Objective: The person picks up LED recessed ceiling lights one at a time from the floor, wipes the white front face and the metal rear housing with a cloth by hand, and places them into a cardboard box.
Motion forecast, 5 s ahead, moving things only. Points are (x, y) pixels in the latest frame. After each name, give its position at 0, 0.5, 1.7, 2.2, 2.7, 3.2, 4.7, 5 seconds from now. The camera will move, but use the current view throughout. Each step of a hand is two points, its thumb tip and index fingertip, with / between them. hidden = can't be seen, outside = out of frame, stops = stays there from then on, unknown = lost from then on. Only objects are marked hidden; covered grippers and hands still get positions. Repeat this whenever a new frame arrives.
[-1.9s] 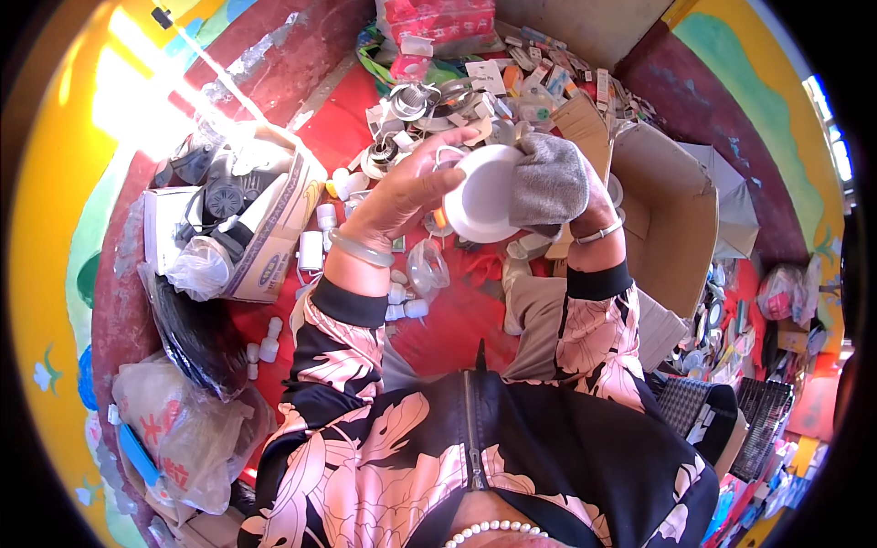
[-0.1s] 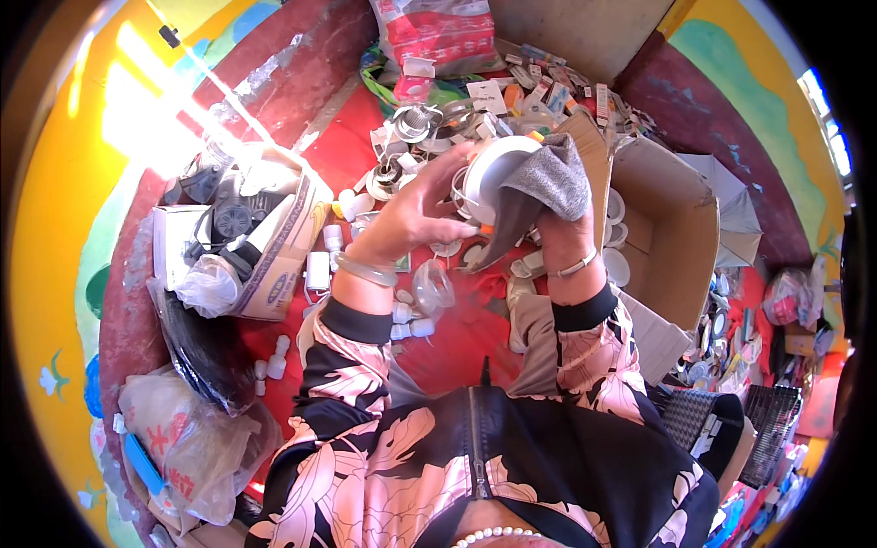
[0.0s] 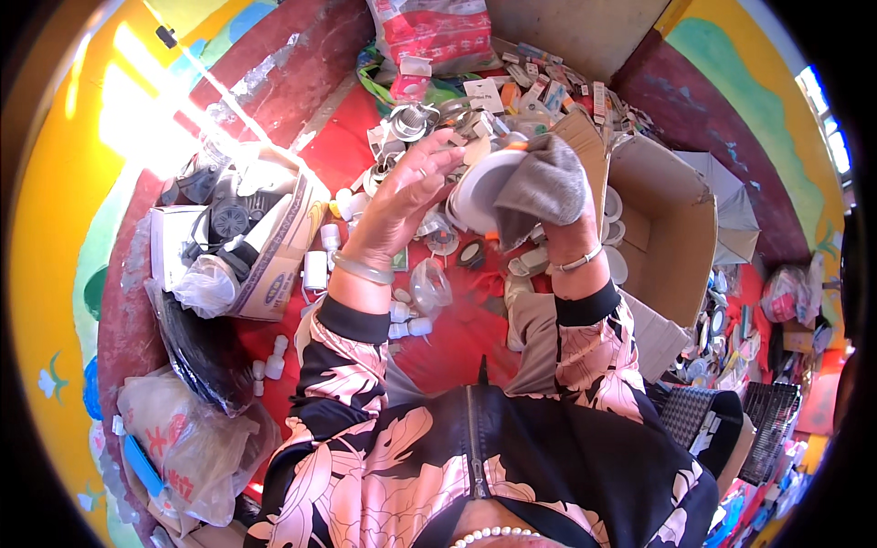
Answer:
white recessed light with orange clips: (485, 190) (456, 211) (434, 169) (393, 154) (361, 184) (364, 221) (458, 201) (452, 199)
grey cleaning cloth: (541, 188) (502, 206) (483, 196) (541, 184) (521, 181) (525, 208) (523, 200) (515, 191)
left hand: (448, 185)/(455, 138) (474, 198)/(480, 172) (376, 144)/(427, 137) (350, 153)/(399, 131) (343, 164)/(379, 135) (335, 182)/(395, 173) (412, 151)/(462, 145) (418, 159)/(456, 157)
right hand: (527, 154)/(512, 143) (490, 188)/(475, 172) (490, 176)/(485, 163) (583, 157)/(564, 137) (549, 168)/(530, 133) (553, 180)/(532, 157) (472, 188)/(469, 166) (478, 203)/(485, 170)

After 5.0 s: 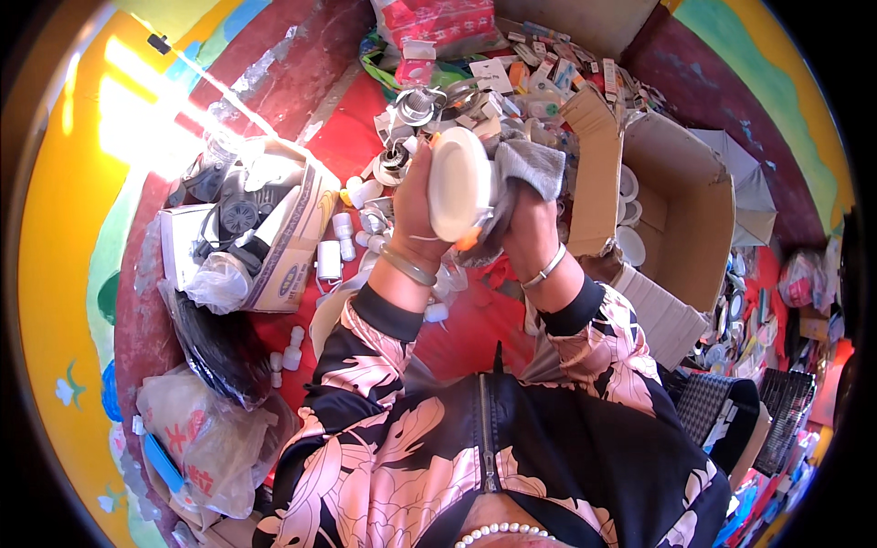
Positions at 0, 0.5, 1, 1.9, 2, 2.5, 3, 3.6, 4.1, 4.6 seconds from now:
white recessed light with orange clips: (459, 184) (455, 169) (428, 153) (474, 150) (472, 152) (448, 153) (475, 139) (478, 143) (463, 139) (436, 133)
grey cleaning cloth: (525, 173) (509, 173) (502, 171) (501, 200) (495, 204) (513, 167) (516, 161) (537, 150) (515, 158) (573, 144)
left hand: (422, 144)/(462, 140) (420, 144)/(455, 132) (386, 154)/(419, 129) (433, 143)/(461, 138) (433, 146)/(446, 144) (442, 142)/(411, 135) (486, 171)/(449, 120) (495, 178)/(451, 132) (478, 165)/(436, 128) (437, 146)/(398, 122)
right hand: (487, 186)/(492, 152) (497, 150)/(484, 147) (523, 134)/(502, 134) (507, 144)/(487, 147) (500, 146)/(481, 149) (526, 142)/(491, 128) (508, 149)/(496, 130) (518, 145)/(517, 127) (519, 150)/(508, 135) (611, 112)/(586, 101)

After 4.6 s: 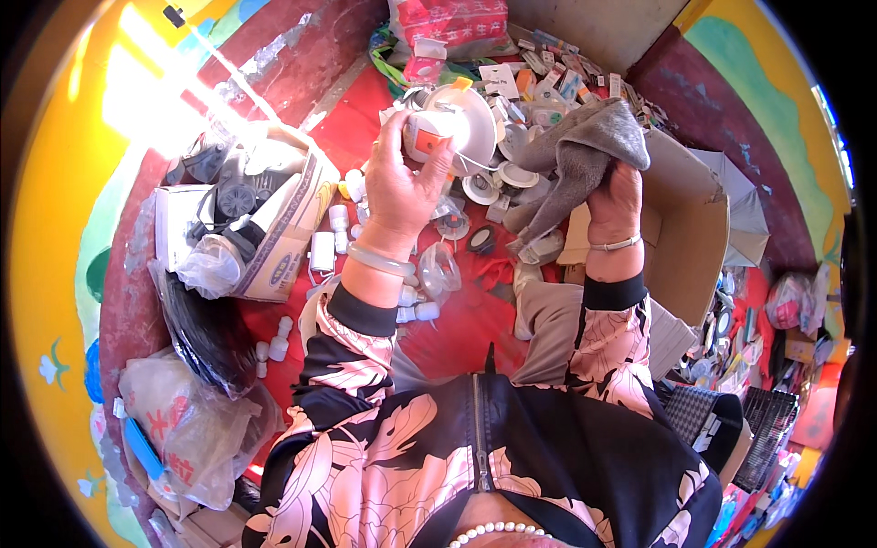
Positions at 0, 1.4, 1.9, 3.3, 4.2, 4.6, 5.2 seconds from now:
white recessed light with orange clips: (451, 130) (477, 160) (483, 162) (470, 132) (499, 163) (448, 142) (481, 170)
grey cleaning cloth: (582, 153) (501, 162) (562, 164) (553, 155) (509, 220) (564, 169) (543, 149)
left hand: (452, 143)/(414, 116) (497, 198)/(480, 137) (490, 184)/(461, 126) (446, 145)/(453, 145) (511, 199)/(494, 132) (471, 152)/(443, 116) (498, 183)/(474, 139)
right hand: (622, 126)/(598, 113) (484, 182)/(486, 147) (584, 131)/(579, 116) (540, 139)/(539, 106) (529, 133)/(513, 130) (610, 125)/(585, 114) (558, 125)/(555, 114)

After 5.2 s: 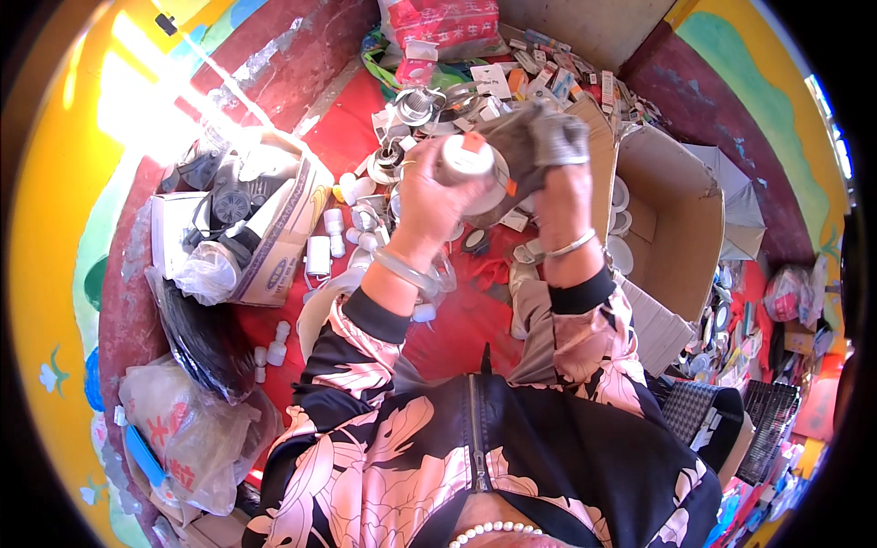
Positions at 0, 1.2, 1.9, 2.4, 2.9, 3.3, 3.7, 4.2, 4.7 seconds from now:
white recessed light with orange clips: (473, 170) (475, 143) (431, 133) (471, 145) (453, 138) (416, 131) (465, 156) (452, 145) (424, 154)
grey cleaning cloth: (534, 148) (523, 171) (489, 174) (523, 171) (498, 180) (503, 164) (492, 197) (482, 180) (519, 154)
left hand: (490, 183)/(465, 139) (494, 171)/(449, 133) (442, 141)/(405, 122) (490, 173)/(445, 134) (478, 164)/(428, 131) (422, 132)/(390, 122) (479, 164)/(413, 113) (457, 145)/(426, 126) (400, 132)/(420, 135)
right hand: (550, 123)/(546, 112) (509, 157)/(512, 138) (490, 164)/(481, 136) (511, 151)/(513, 132) (490, 166)/(488, 142) (516, 149)/(506, 125) (505, 150)/(501, 134) (469, 169)/(465, 158) (519, 140)/(514, 126)

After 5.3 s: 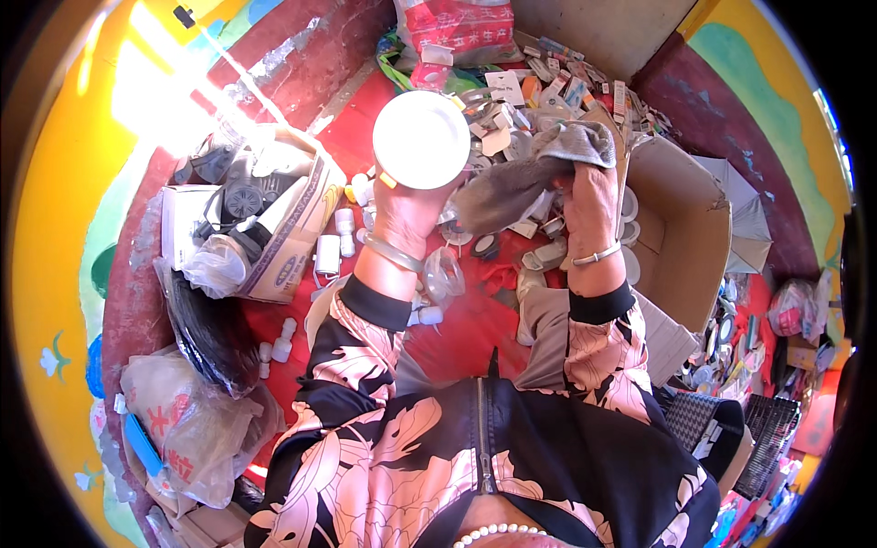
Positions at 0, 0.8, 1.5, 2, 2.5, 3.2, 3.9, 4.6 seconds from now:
white recessed light with orange clips: (421, 140) (477, 168) (362, 161) (447, 170) (487, 193) (666, 253) (637, 295) hidden
grey cleaning cloth: (534, 173) (516, 169) (548, 161) (504, 170) (502, 187) (499, 208) (504, 212) (521, 263)
left hand: (453, 155)/(443, 122) (442, 143)/(480, 142) (353, 143)/(406, 127) (445, 161)/(473, 145) (454, 160)/(491, 158) (451, 148)/(466, 182) (472, 165)/(483, 192) (513, 263)/(512, 287)
right hand: (574, 136)/(570, 128) (485, 176)/(489, 154) (543, 160)/(543, 143) (482, 213)/(472, 204) (517, 193)/(525, 167) (680, 250)/(682, 246) (646, 285)/(644, 281) (548, 258)/(494, 240)

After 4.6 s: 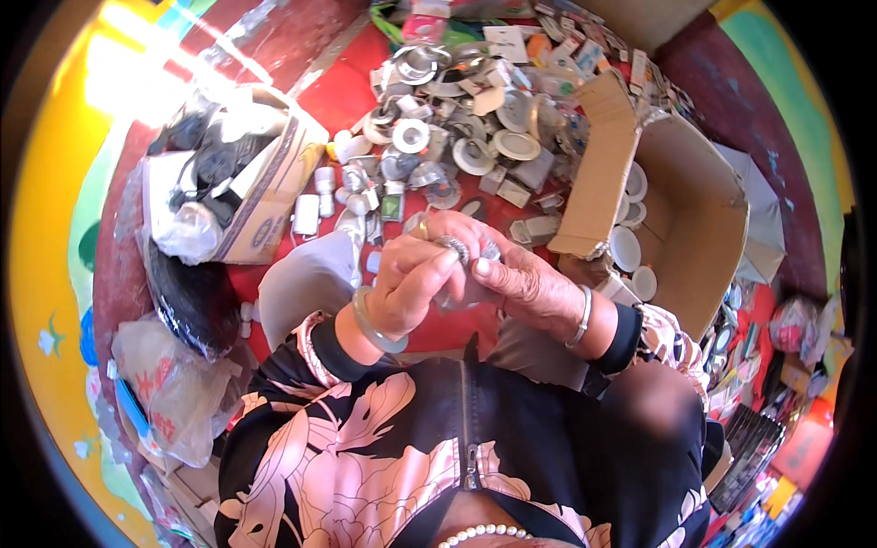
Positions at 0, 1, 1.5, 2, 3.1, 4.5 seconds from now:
grey cleaning cloth: (462, 260) (506, 177) (506, 190) (520, 168) (529, 148) (426, 74)
white recessed light: hidden hidden hidden (394, 146) (439, 119) (400, 131)
left hand: (447, 263)/(451, 288) (349, 181)/(354, 182) (394, 178)/(395, 179) (413, 173)/(410, 167) (406, 117)/(438, 102) (322, 138)/(405, 82)
right hand: (489, 261)/(439, 226) (534, 153)/(516, 144) (534, 171)/(511, 165) (542, 158)/(523, 149) (600, 138)/(562, 118) (457, 120)/(435, 74)

